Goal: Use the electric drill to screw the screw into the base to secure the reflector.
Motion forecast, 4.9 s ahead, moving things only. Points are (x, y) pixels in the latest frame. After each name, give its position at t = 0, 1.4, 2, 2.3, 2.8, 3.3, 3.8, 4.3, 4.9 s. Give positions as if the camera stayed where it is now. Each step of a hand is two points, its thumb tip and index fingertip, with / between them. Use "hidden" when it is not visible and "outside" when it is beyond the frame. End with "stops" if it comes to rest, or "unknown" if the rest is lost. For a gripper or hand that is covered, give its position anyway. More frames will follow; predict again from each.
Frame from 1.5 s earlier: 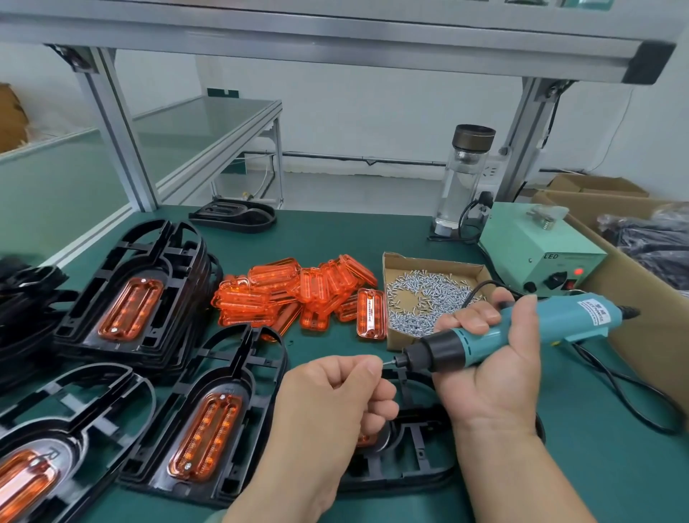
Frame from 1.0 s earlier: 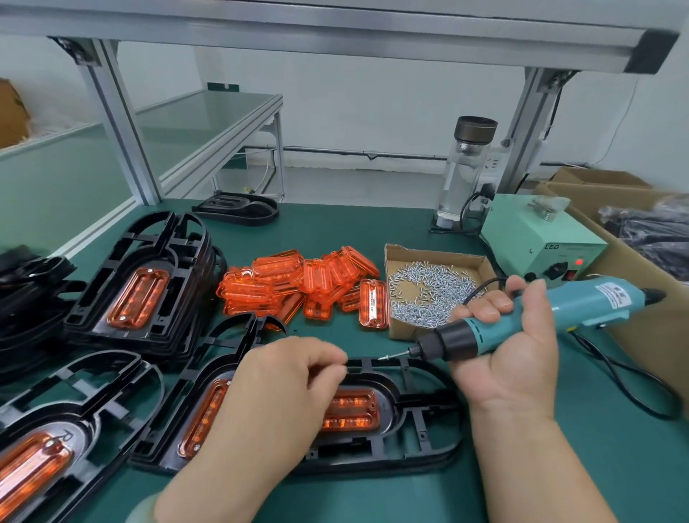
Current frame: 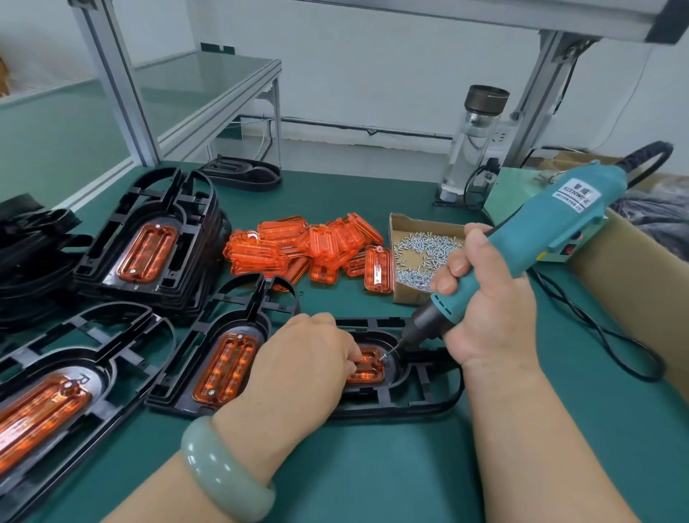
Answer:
teal electric screwdriver: (511, 248) (475, 216) (484, 220) (514, 224) (546, 254) (537, 264) (529, 263) (527, 265) (532, 275)
black base with orange reflector: (368, 369) (367, 369) (366, 367) (375, 364) (395, 357) stops
left hand: (360, 340)/(372, 331) (360, 346)/(355, 346) (362, 343)/(360, 343) (372, 343)/(374, 339) (394, 297)/(385, 306) (415, 267)/(417, 269) (434, 238)/(435, 249) (384, 236)/(394, 229) (385, 304)/(396, 303)
right hand: (466, 233)/(467, 237) (407, 232)/(419, 233) (421, 237)/(417, 224) (445, 224)/(449, 216) (534, 227)/(519, 223) (537, 230)/(519, 229) (528, 230)/(509, 232) (529, 232)/(512, 235) (556, 237)/(531, 239)

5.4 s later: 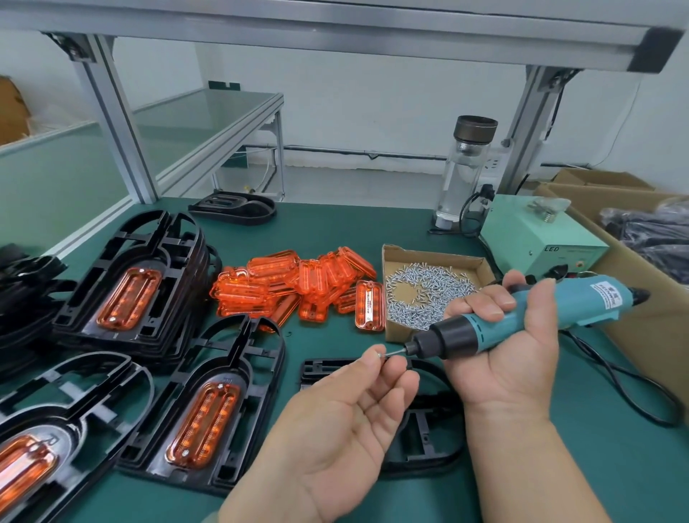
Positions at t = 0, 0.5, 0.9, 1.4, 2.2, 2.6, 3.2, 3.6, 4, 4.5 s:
teal electric screwdriver: (522, 316) (520, 317) (523, 314) (525, 313) (522, 316) (525, 316) (516, 314) (498, 307) (483, 300) (482, 296)
black base with orange reflector: (404, 423) (404, 423) (404, 423) (404, 423) (404, 423) (374, 421) (382, 420) (391, 421) (390, 426) (390, 429)
small silver screw: (382, 355) (384, 356) (381, 354) (383, 357) (378, 356) (373, 357) (367, 369) (355, 395) (353, 405) hidden
left hand: (392, 361)/(407, 360) (390, 362)/(405, 360) (374, 351)/(387, 356) (379, 357)/(386, 345) (380, 353)/(385, 357) (333, 370)/(339, 351) (348, 401)/(342, 351) (371, 403)/(366, 355) (373, 408)/(363, 358) (371, 410)/(362, 360)
right hand: (542, 275)/(516, 278) (545, 277)/(518, 278) (539, 275)/(514, 276) (534, 276)/(515, 277) (532, 276)/(510, 279) (531, 275)/(513, 280) (510, 274)/(497, 275) (471, 276)/(465, 279) (444, 277)/(440, 281) (435, 280)/(434, 282)

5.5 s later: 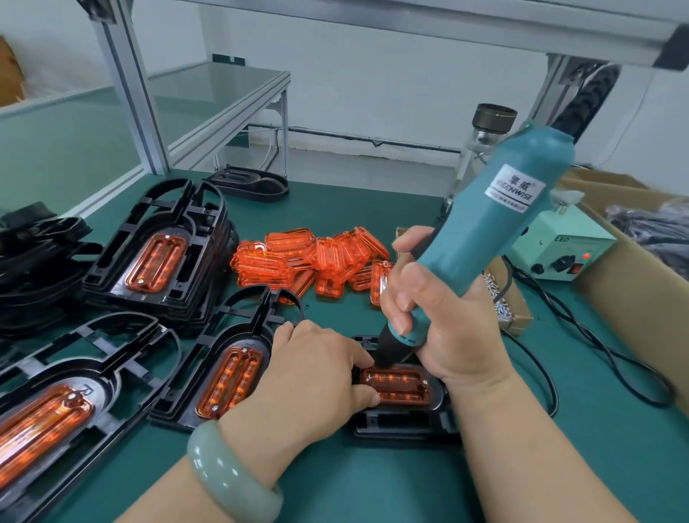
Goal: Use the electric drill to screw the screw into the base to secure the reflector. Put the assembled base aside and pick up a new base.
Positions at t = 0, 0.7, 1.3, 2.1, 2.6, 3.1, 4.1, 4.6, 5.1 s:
teal electric screwdriver: (476, 239) (455, 236) (465, 246) (552, 226) (591, 285) (577, 294) (497, 296) (487, 293) (478, 273)
black base with orange reflector: (415, 393) (412, 392) (408, 393) (413, 397) (430, 397) (401, 392) (254, 321) (239, 357) (239, 357)
left hand: (385, 382)/(374, 343) (384, 381)/(365, 360) (381, 380)/(349, 372) (388, 380)/(380, 337) (468, 439)/(471, 327) (440, 408)/(421, 305) (327, 318)/(259, 269) (322, 195)/(311, 192) (277, 207)/(272, 210)
right hand: (399, 265)/(394, 246) (376, 276)/(383, 264) (386, 281)/(386, 256) (461, 249)/(464, 222) (591, 249)/(591, 248) (605, 256)/(591, 250) (479, 258)/(481, 267) (468, 262)/(466, 266) (463, 262)/(443, 259)

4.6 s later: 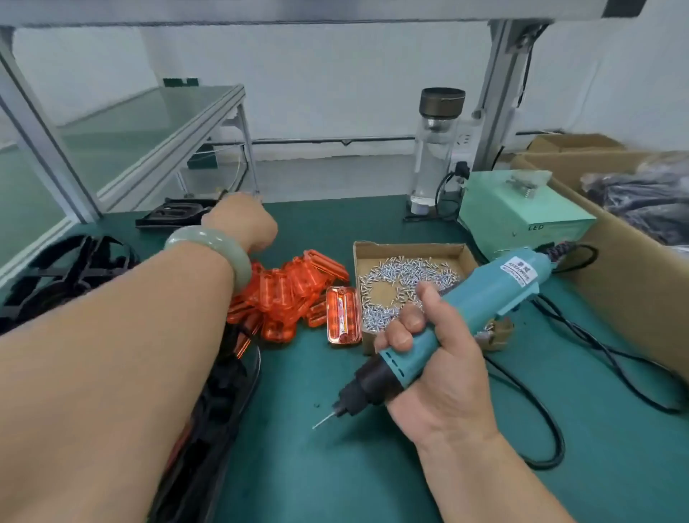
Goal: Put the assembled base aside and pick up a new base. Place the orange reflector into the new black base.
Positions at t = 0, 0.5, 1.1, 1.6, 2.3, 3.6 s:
teal electric screwdriver: (452, 321) (432, 306) (480, 311) (514, 310) (502, 316) (484, 312)
black plastic base: (185, 213) (195, 216) (248, 164) (331, 462) (397, 482) (349, 472)
orange reflector: (342, 315) (342, 315) (342, 315) (342, 315) (342, 315) (329, 293)
left hand: (260, 221)/(250, 220) (222, 239)/(219, 243) (203, 92)/(213, 77) (379, 363)/(423, 377) outside/(396, 392) (325, 302)/(324, 270)
right hand: (423, 287)/(424, 289) (407, 300)/(394, 286) (471, 277)/(460, 276) (525, 265)/(495, 255) (512, 272)/(479, 261) (471, 268)/(458, 270)

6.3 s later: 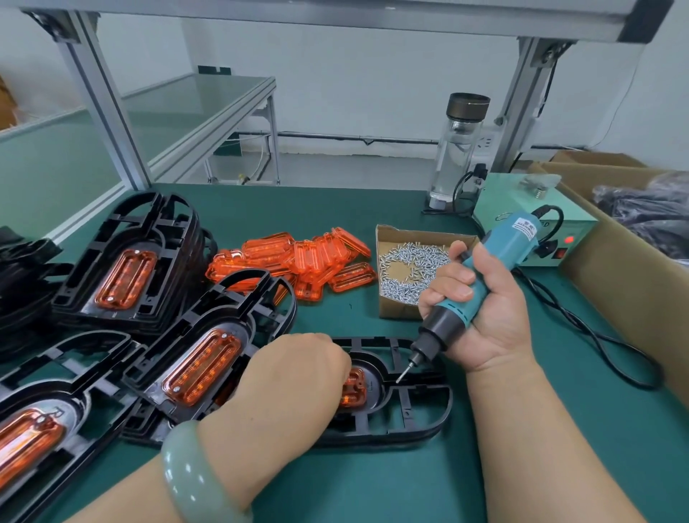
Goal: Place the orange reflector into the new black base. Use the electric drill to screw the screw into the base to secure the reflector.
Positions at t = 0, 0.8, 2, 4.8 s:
left hand: (318, 375)/(325, 379) (399, 270)/(403, 272) (365, 249)/(374, 237) (330, 399)/(358, 385)

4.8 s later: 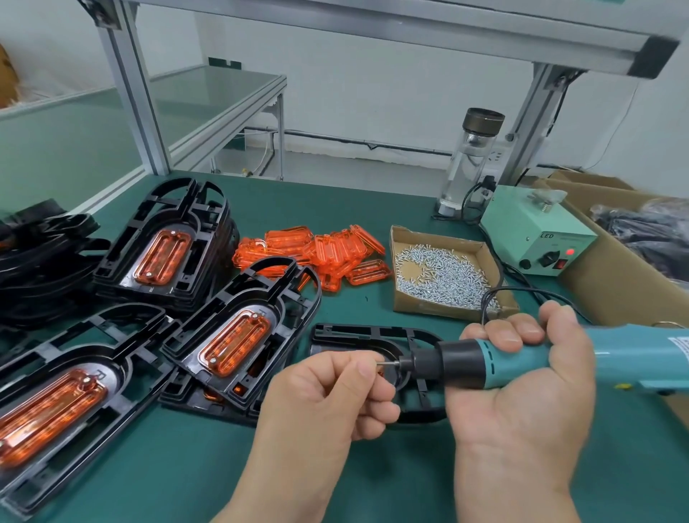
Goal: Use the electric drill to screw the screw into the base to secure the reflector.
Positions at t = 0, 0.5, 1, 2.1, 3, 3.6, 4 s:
teal electric screwdriver: hidden hidden (570, 350) (537, 283) (487, 235) (451, 221) (453, 225)
small silver screw: (379, 363) (379, 369) (397, 359) (392, 359) hidden hidden hidden
left hand: (375, 366)/(394, 359) (379, 376)/(385, 363) (365, 352)/(384, 344) (364, 348)/(369, 350) (359, 349)/(363, 352) (357, 352)/(364, 344) (359, 348)/(361, 345)

